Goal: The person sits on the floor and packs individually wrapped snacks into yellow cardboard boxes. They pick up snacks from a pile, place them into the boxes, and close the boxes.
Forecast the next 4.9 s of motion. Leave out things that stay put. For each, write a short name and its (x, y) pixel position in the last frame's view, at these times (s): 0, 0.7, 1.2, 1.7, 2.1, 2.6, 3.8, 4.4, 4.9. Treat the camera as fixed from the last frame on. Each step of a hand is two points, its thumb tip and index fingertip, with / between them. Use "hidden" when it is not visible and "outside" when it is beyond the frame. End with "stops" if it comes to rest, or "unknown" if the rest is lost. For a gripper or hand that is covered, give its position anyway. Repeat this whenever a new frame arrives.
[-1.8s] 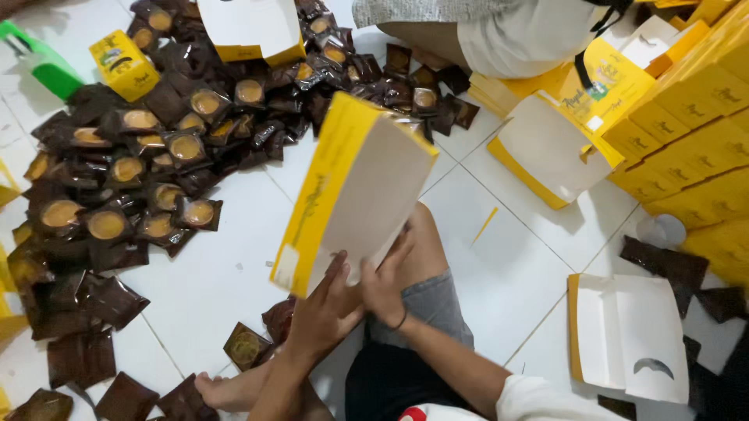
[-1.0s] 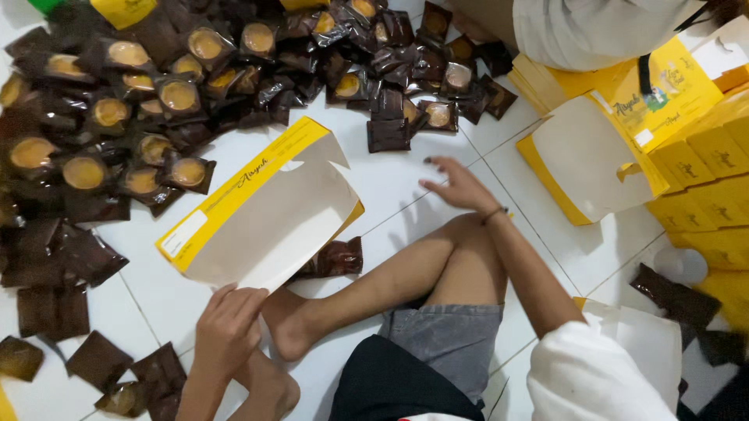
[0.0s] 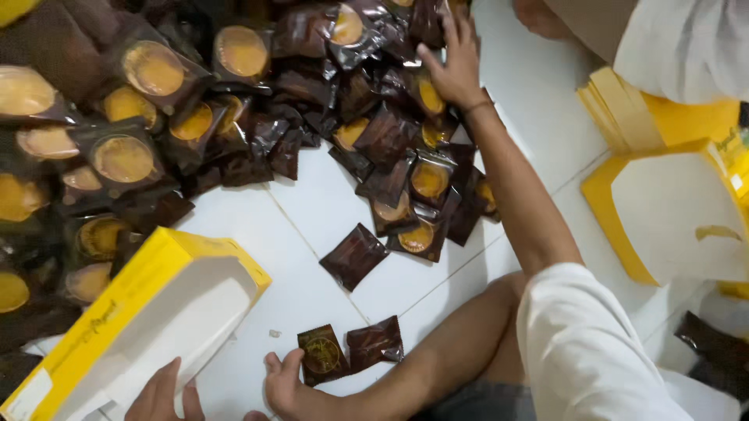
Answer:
yellow cardboard snack box: (140, 327) (133, 345) (133, 345) (133, 345) (133, 345) (133, 345) (89, 385) outside outside
stack of brown wrapped snacks: hidden (339, 319) (291, 305) (247, 345) (257, 351) (228, 388) (182, 311) (173, 338) (173, 338)
left hand: (190, 388)/(177, 367) (331, 382)/(294, 319) (311, 326)/(295, 289) (236, 335)/(264, 307) (248, 354)/(245, 318) (147, 408)/(200, 323) (182, 306)/(152, 307) (280, 322)/(262, 292) (281, 323)/(264, 298)
right hand: (415, 49)/(439, 11) (350, 307)/(369, 270) (324, 285)/(314, 276) (282, 346)/(250, 361) (329, 350)/(285, 307) (249, 383)/(237, 340) (210, 318)/(223, 280) (301, 267)/(297, 254) (294, 290)/(283, 280)

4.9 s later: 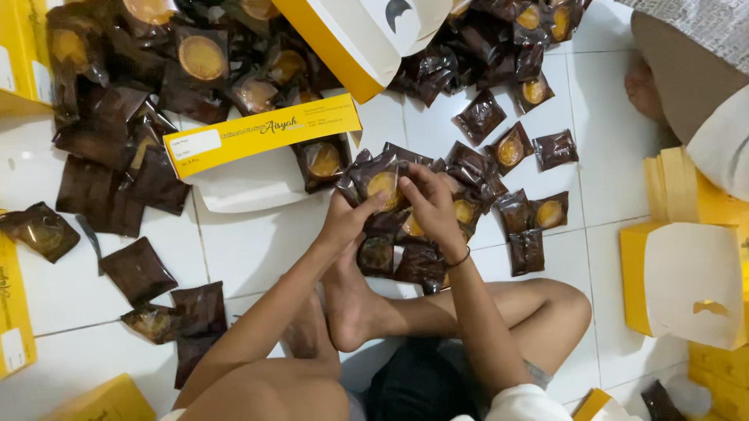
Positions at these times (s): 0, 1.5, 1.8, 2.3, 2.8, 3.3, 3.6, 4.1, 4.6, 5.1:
yellow cardboard snack box: (264, 154) (264, 154) (264, 154) (264, 154) (264, 154) (264, 154) (264, 154) (264, 154) (262, 154) (312, 187)
stack of brown wrapped snacks: (378, 189) (276, 178) (276, 175) (263, 175) (263, 175) (263, 175) (263, 175) (263, 175) (263, 175) hidden
stack of brown wrapped snacks: hidden hidden (364, 212) (367, 212) (372, 211) (365, 198) (370, 197) (334, 244) (218, 176) hidden
left hand: (387, 201)/(376, 181) (259, 163)/(234, 149) (275, 166)/(241, 161) (362, 219)/(362, 200) (386, 217)/(370, 194) (351, 194)/(336, 190) (380, 211)/(365, 185) (262, 231)/(252, 208) (189, 167)/(165, 114) (308, 228)/(301, 172)
right hand: (403, 185)/(397, 174) (360, 179)/(369, 162) (352, 205)/(366, 170) (411, 205)/(435, 178) (434, 207)/(428, 202) (486, 183)/(474, 178) (391, 226)/(393, 207) (330, 244)/(346, 198) (339, 152)/(366, 105) (343, 222)/(334, 163)

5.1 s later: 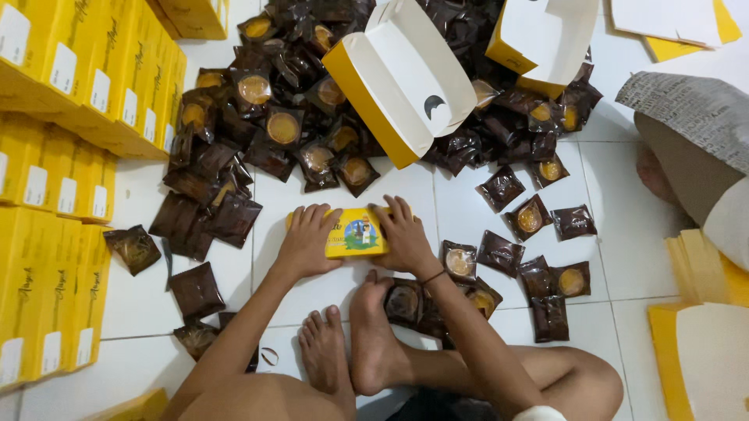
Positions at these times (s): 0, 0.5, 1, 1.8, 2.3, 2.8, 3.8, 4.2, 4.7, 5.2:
yellow cardboard snack box: (351, 233) (438, 255) (486, 210) hidden hidden hidden hidden hidden hidden hidden
yellow cardboard snack box: (400, 82) (400, 82) (325, 156) (297, 209) (297, 209) (297, 209) (295, 230) (296, 219) stops
stack of brown wrapped snacks: hidden hidden hidden (456, 273) (413, 254) (409, 256) (311, 252) (347, 246) (352, 239) (352, 239)
stack of brown wrapped snacks: hidden hidden hidden hidden hidden hidden (473, 296) (473, 296) (476, 297) (425, 295)
brown wrapped snack: hidden hidden hidden hidden hidden hidden hidden hidden (424, 285) (438, 242)
brown wrapped snack: hidden hidden hidden hidden hidden hidden hidden (397, 299) (412, 245) (429, 188)
left hand: (342, 270)/(342, 220) (403, 278)/(419, 223) (320, 237)/(342, 238) (396, 296)/(395, 285) (406, 255)/(412, 252) (401, 245)/(397, 238) (315, 249)/(308, 241) (358, 264)/(330, 231) (424, 301)/(419, 278) (434, 311)/(426, 299)
right hand: (373, 267)/(371, 215) (471, 276)/(477, 259) (520, 258)/(509, 250) (442, 286)/(454, 264) (513, 258)/(515, 245) (493, 260)/(495, 246) (369, 258)/(370, 235) (392, 304)/(410, 257) (457, 301)/(493, 269) (453, 332)/(475, 281)

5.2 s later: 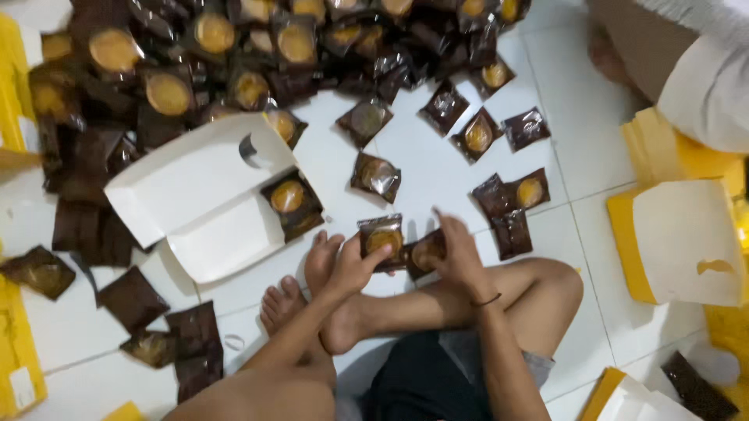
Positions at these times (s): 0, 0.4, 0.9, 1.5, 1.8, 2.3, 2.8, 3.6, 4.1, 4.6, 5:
yellow cardboard snack box: (213, 196) (213, 196) (213, 196) (213, 196) (213, 196) (213, 196) (213, 196) (213, 196) (213, 196) (213, 196) (232, 186)
stack of brown wrapped snacks: (382, 241) (399, 277) (367, 246) (304, 239) (250, 207) (248, 212) (248, 212) (248, 212) (248, 212) (248, 212) (242, 217)
stack of brown wrapped snacks: hidden hidden hidden hidden hidden hidden (410, 211) (365, 236) (374, 224) (353, 233) (191, 237)
left hand: (395, 255)/(386, 244) (406, 282)/(407, 259) (360, 243)/(358, 243) (315, 246)/(277, 222) (264, 217)/(218, 210) (361, 255)/(355, 231) (341, 234)/(369, 223) (364, 246)/(357, 228) (382, 244)/(358, 209) (287, 237)/(269, 208) (195, 233)/(146, 226)
right hand: (422, 268)/(435, 213) (413, 250)/(424, 207) (444, 224)/(434, 213) (330, 224)/(325, 206) (319, 206)/(325, 180) (372, 153)/(393, 120) (433, 223)/(418, 199) (435, 126)/(446, 108) (511, 148)/(514, 158) (349, 227)/(359, 189) (249, 231)/(255, 199)

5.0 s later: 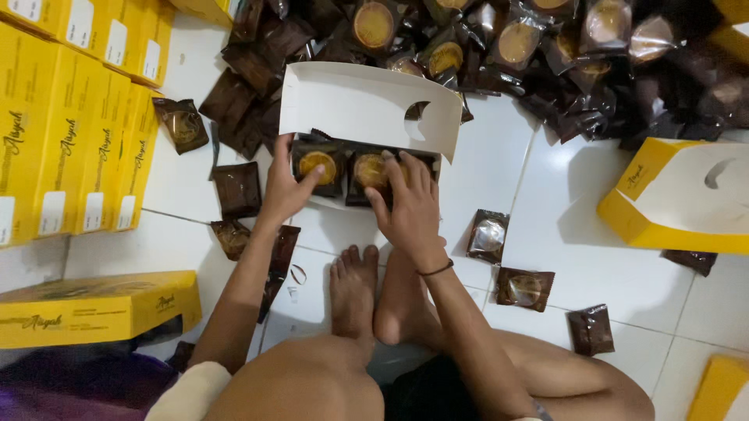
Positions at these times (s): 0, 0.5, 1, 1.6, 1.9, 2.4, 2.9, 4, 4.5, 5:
yellow cardboard snack box: (367, 134) (412, 160) (403, 168) (507, 176) outside hidden hidden hidden hidden hidden
yellow cardboard snack box: (679, 194) (679, 194) (679, 194) (679, 194) (679, 194) (711, 219) (378, 139) (368, 126) stops
stack of brown wrapped snacks: (372, 174) (406, 181) hidden hidden hidden hidden hidden hidden hidden hidden
stack of brown wrapped snacks: (318, 167) (360, 174) hidden hidden hidden hidden hidden hidden hidden hidden
stack of brown wrapped snacks: hidden hidden hidden hidden hidden hidden hidden (481, 238) (469, 222) (468, 224)
left hand: (323, 165)/(282, 132) (326, 158)/(341, 100) (402, 214)/(416, 156) (425, 213)/(423, 180) (415, 205)/(415, 182) (422, 213)/(420, 183) (328, 170)/(303, 154) (465, 237)/(465, 216) (443, 214)/(449, 190) (451, 227)/(456, 202)
right hand: (372, 192)/(392, 163) (499, 162)/(491, 136) (425, 220)/(445, 163) (559, 232)/(575, 226) (644, 63)/(635, 52) (596, 233)/(599, 232) (556, 211)/(568, 190) (471, 271)/(475, 253) (503, 281)/(523, 230) (465, 251)/(501, 216)

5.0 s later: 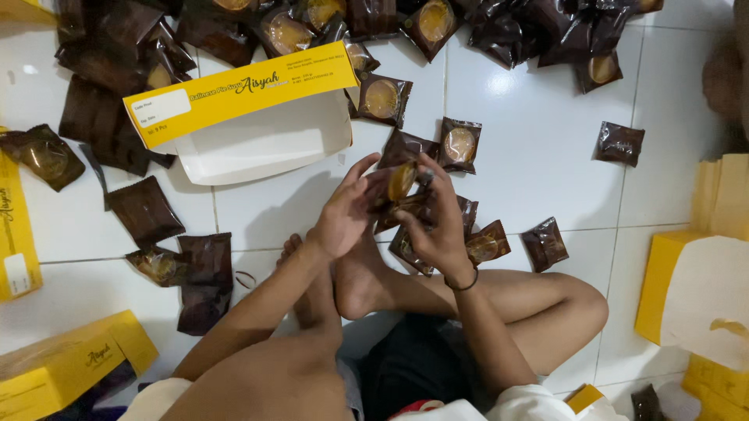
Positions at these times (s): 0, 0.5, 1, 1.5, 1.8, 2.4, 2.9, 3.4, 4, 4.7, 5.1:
yellow cardboard snack box: (248, 113) (248, 113) (248, 113) (248, 113) (248, 113) (244, 116) (313, 94) (306, 94) (306, 94) (306, 90) (301, 89)
stack of brown wrapped snacks: (396, 187) (375, 180) (382, 199) (353, 180) (349, 171) (305, 132) (269, 132) (272, 134) (272, 134) (274, 135) (269, 132)
stack of brown wrapped snacks: (382, 99) (382, 99) (382, 99) (382, 99) (382, 99) (382, 99) (382, 99) (427, 163) (395, 179) (337, 114) (314, 120)
brown wrapped snack: (460, 145) (460, 145) (460, 145) (460, 145) (460, 145) (460, 145) (460, 145) (460, 145) (493, 93) hidden hidden
left hand: (382, 194)/(384, 166) (365, 179)/(373, 159) (395, 204)/(385, 180) (343, 158)/(362, 176) (340, 157)/(348, 162) (291, 112)/(274, 107) (257, 138)/(232, 138) (391, 194)/(377, 169) (417, 202)/(411, 186) (308, 152)/(280, 125) (322, 168)/(280, 130)
right hand: (401, 216)/(425, 170) (475, 190)/(509, 165) (438, 193)/(461, 147) (451, 164)/(442, 149) (420, 182)/(415, 161) (301, 142)/(320, 109) (266, 153)/(288, 122) (431, 193)/(436, 163) (466, 129)/(498, 100) (338, 127)/(365, 88) (392, 219)/(417, 165)

